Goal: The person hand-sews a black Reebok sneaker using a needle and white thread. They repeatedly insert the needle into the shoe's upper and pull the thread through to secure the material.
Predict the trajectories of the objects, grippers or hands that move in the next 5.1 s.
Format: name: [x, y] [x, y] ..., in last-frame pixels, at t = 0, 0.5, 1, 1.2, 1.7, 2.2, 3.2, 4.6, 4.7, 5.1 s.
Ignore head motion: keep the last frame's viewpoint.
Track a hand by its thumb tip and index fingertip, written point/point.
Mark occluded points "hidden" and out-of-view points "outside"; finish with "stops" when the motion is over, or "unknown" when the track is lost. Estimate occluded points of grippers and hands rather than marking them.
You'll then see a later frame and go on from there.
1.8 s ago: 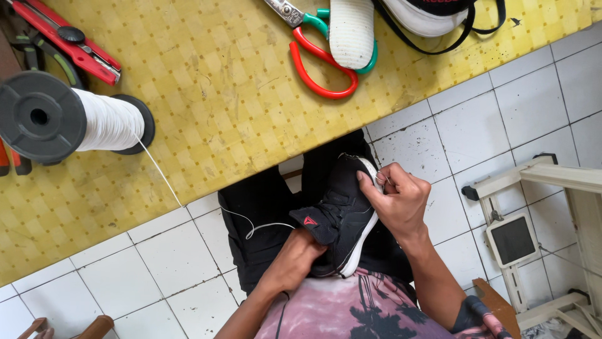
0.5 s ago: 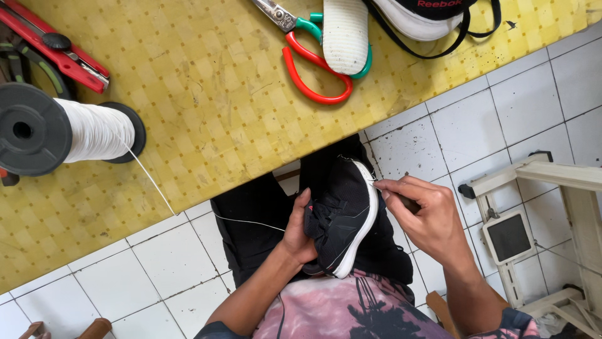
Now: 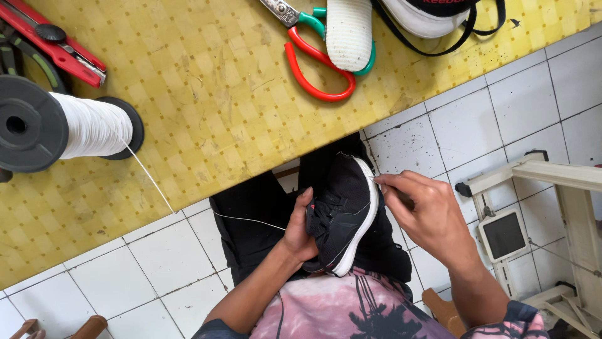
dark-handled stitching needle (awl): [397, 194] [389, 180] [377, 180] [374, 183] [390, 188] [394, 184] [384, 178] [403, 206] [415, 217] [413, 211]
left hand: [308, 191]/[348, 199] [317, 193]/[352, 203] [322, 195]/[352, 211] [315, 195]/[350, 209] [310, 245]/[318, 240] [289, 257]/[290, 258] [325, 187]/[364, 192] [316, 214]/[328, 205] [313, 214]/[327, 202] [315, 215]/[344, 215]
right hand: [386, 191]/[377, 189] [387, 181]/[364, 170] [372, 184]/[354, 176] [369, 188]/[349, 178] [388, 197]/[378, 177] [385, 188]/[386, 186] [387, 183]/[388, 190] [403, 209]/[401, 224] [403, 222]/[388, 228] [402, 213]/[400, 173]

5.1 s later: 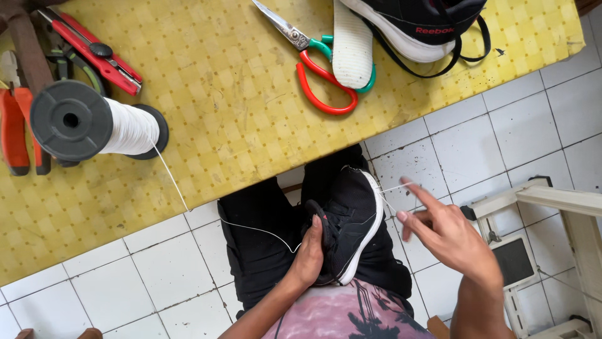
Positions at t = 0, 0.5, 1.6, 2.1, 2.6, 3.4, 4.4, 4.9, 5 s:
dark-handled stitching needle (awl): [410, 219] [396, 203] [384, 201] [385, 198] [383, 196] [398, 197] [393, 205] [385, 193] [384, 192]
left hand: [318, 222]/[345, 225] [319, 223]/[339, 223] [202, 262]/[203, 285] [316, 250]/[316, 254] [324, 260]/[314, 269] [321, 208]/[346, 213] [314, 206]/[343, 214] [324, 210]/[344, 224] [324, 211]/[345, 225]
right hand: [400, 220]/[398, 184] [384, 200]/[378, 169] [359, 201]/[395, 218] [357, 194]/[374, 187] [361, 190]/[381, 203] [390, 184]/[381, 192] [383, 204]/[370, 199] [381, 193]/[359, 177] [380, 192]/[357, 184]

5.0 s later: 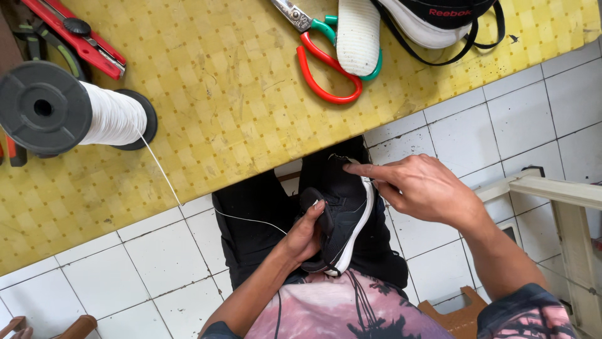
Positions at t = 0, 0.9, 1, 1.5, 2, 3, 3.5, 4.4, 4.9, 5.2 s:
dark-handled stitching needle (awl): [388, 186] [390, 186] [391, 187] [382, 190] [378, 187] [367, 179] [385, 181] [415, 223] [389, 199] [421, 198]
left hand: [323, 203]/[344, 218] [322, 253]/[323, 242] [306, 252]/[309, 250] [313, 267]/[316, 272] [310, 264]/[312, 269] [320, 193]/[352, 189] [310, 189]/[344, 191] [336, 234]/[336, 216] [335, 231]/[336, 213] [339, 239]/[339, 221]
right hand: [384, 186]/[359, 177] [390, 191]/[382, 180] [388, 195]/[384, 189] [391, 196]/[397, 197] [386, 195]/[394, 195] [374, 186]/[381, 186] [388, 183]/[404, 196] [397, 234]/[393, 241] [375, 204]/[367, 198] [417, 207]/[427, 214]

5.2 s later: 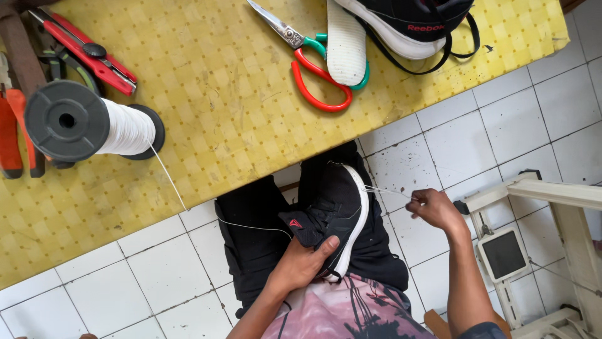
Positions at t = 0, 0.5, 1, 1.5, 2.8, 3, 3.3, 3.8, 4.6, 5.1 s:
dark-handled stitching needle (awl): [416, 202] [374, 194] [376, 201] [379, 202] [372, 193] [374, 194] [384, 199] [395, 207] [389, 203] [384, 202]
left hand: [336, 242]/[336, 225] [330, 261]/[326, 240] [293, 269]/[295, 258] [300, 256]/[302, 272] [323, 253]/[305, 272] [319, 254]/[312, 263] [332, 230]/[336, 219] [313, 230]/[325, 218] [320, 232]/[329, 224] [326, 234]/[332, 223]
right hand: [412, 211]/[422, 217] [349, 195]/[364, 190] [351, 197]/[377, 215] [353, 197]/[381, 217] [354, 187]/[373, 204] [352, 189]/[373, 205] [363, 192]/[368, 208] [376, 203]/[369, 191] [378, 204]/[366, 200] [375, 198]/[367, 198]

